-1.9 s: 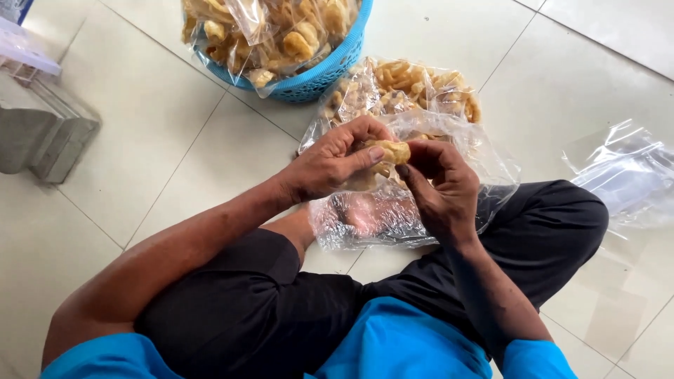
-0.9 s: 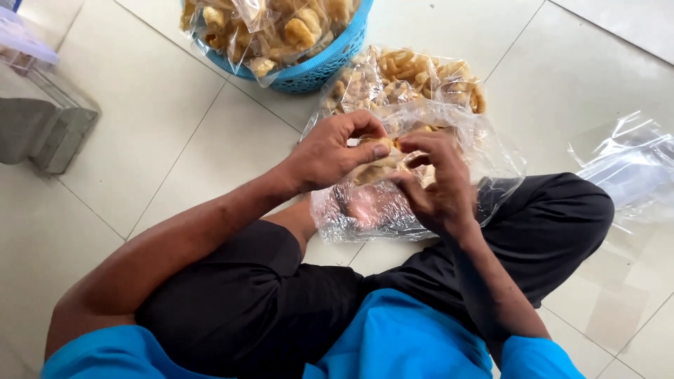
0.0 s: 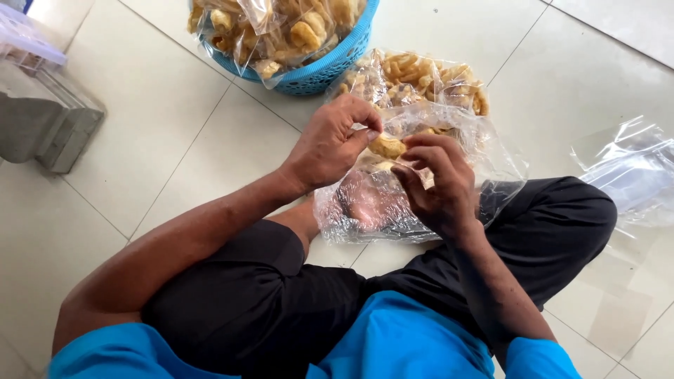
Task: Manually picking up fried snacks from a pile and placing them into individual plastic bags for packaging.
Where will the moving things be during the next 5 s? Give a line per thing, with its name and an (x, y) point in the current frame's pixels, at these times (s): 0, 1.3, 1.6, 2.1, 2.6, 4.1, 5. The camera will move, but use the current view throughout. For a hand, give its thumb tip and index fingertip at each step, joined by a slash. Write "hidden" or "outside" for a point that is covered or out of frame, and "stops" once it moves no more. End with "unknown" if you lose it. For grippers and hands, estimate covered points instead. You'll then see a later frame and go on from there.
small clear bag of fried snacks: (377, 164) (383, 177) (380, 174) (381, 175) (385, 186) (393, 187) (404, 192)
curled golden fried snack: (386, 147) (380, 172) (382, 165) hidden hidden hidden hidden
left hand: (373, 131)/(380, 132) (388, 157)/(388, 158) (375, 145)/(378, 151) (374, 163)/(367, 164) (377, 154)/(366, 162) (396, 190)/(394, 165) (399, 168)/(400, 180)
right hand: (397, 158)/(401, 152) (388, 174)/(397, 165) (386, 180)/(393, 162) (385, 185)/(393, 171) (385, 183)/(393, 175) (404, 164)/(405, 163) (416, 158)/(414, 158)

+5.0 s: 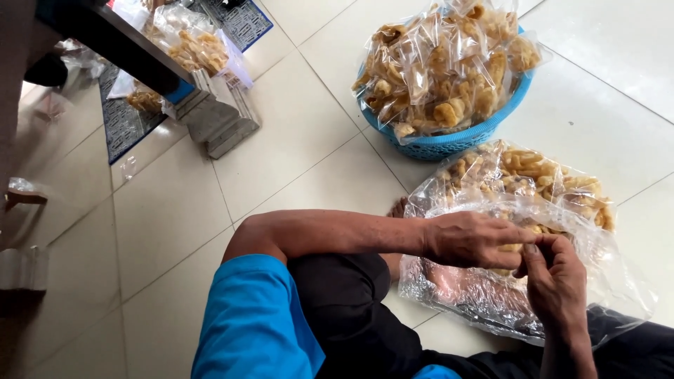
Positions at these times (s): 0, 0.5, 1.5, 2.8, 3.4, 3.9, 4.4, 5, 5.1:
small clear bag of fried snacks: (505, 272) (501, 280) (478, 287) (514, 280) (499, 276) (492, 269) (438, 98) (412, 120) (412, 116)
left hand: (509, 247)/(508, 259) (508, 257)/(508, 262) (504, 257)/(521, 263) (511, 276)/(522, 253) (511, 256)/(504, 262) (500, 257)/(496, 254) (421, 73)/(418, 81) (411, 82)/(417, 88) (414, 76)/(417, 85)
right hand: (528, 246)/(525, 246) (522, 252)/(522, 245) (516, 286)/(501, 269) (530, 279)/(535, 261) (519, 255)/(517, 257) (503, 245)/(504, 241) (551, 242)/(560, 227) (560, 242)/(569, 231) (561, 243)/(570, 232)

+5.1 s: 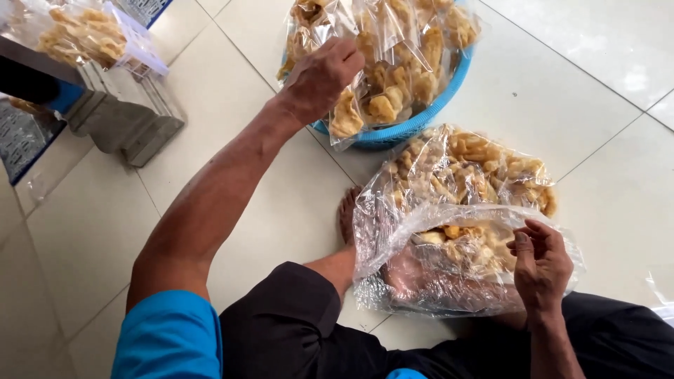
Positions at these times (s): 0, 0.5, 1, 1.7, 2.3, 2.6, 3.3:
small clear bag of fried snacks: (347, 109) (320, 109) outside (371, 53) hidden hidden hidden
left hand: (343, 58)/(346, 71) (287, 74)/(284, 76) outside (359, 9)/(366, 17) (359, 8)/outside outside outside/(373, 7)

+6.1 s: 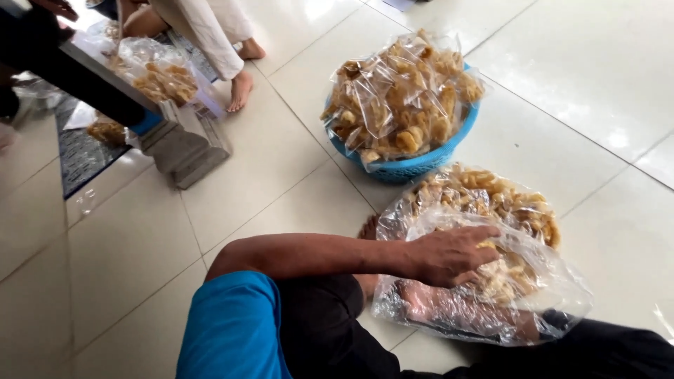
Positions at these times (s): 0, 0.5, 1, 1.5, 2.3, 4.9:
left hand: (476, 279)/(490, 258) (466, 275)/(485, 256) (443, 288)/(448, 275) (432, 300)/(440, 289) (439, 303)/(441, 284) (495, 304)/(506, 272)

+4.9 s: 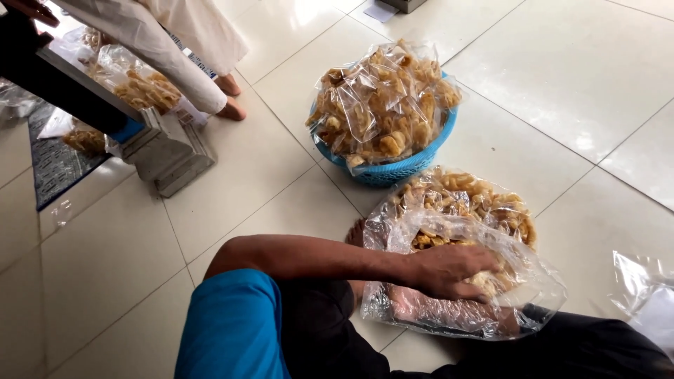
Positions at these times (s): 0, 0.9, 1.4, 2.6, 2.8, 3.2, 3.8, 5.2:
small empty clear plastic bag: hidden (480, 221) (483, 224) (501, 230) (499, 230) (496, 232) (497, 236) (503, 241)
left hand: (483, 304)/(494, 274) (450, 190)/(457, 196) (464, 196)/(462, 192) (506, 236)/(502, 231) (505, 235)/(499, 231) (501, 235)/(495, 235) (499, 239)/(493, 238) (505, 240)/(504, 240)
right hand: (617, 346)/(617, 331) (514, 222)/(507, 228) (514, 227)/(513, 228) (494, 239)/(495, 232) (489, 241)/(494, 233) (489, 241)/(494, 235) (490, 242)/(499, 237) (494, 247)/(502, 239)

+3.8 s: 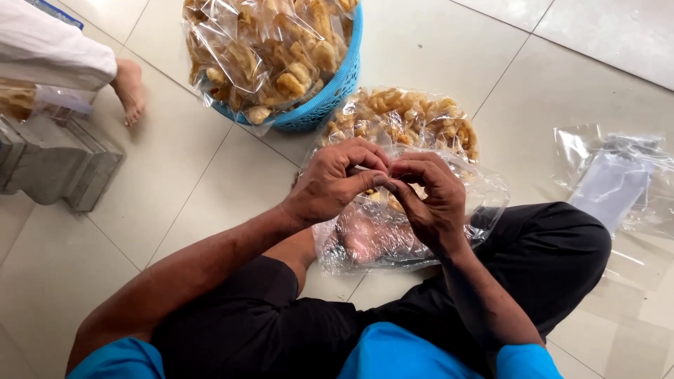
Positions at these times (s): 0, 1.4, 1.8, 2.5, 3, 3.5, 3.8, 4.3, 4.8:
small empty clear plastic bag: (388, 171) (392, 176) (392, 174) (384, 170) (387, 171) (404, 160) (412, 162) (394, 209) (391, 211)
left hand: (385, 176)/(382, 175) (390, 177)/(391, 176) (389, 176)/(388, 179) (366, 173)/(364, 172) (374, 185)/(371, 192) (377, 175)/(384, 184) (379, 183)/(391, 195) (379, 201)/(389, 211) (388, 209)/(394, 219)
right hand: (384, 178)/(393, 168) (388, 184)/(394, 170) (385, 190)/(394, 173) (395, 179)/(400, 173) (408, 183)/(394, 175) (410, 184)/(415, 161) (423, 170)/(419, 155) (402, 238)/(398, 227) (383, 235)/(377, 226)

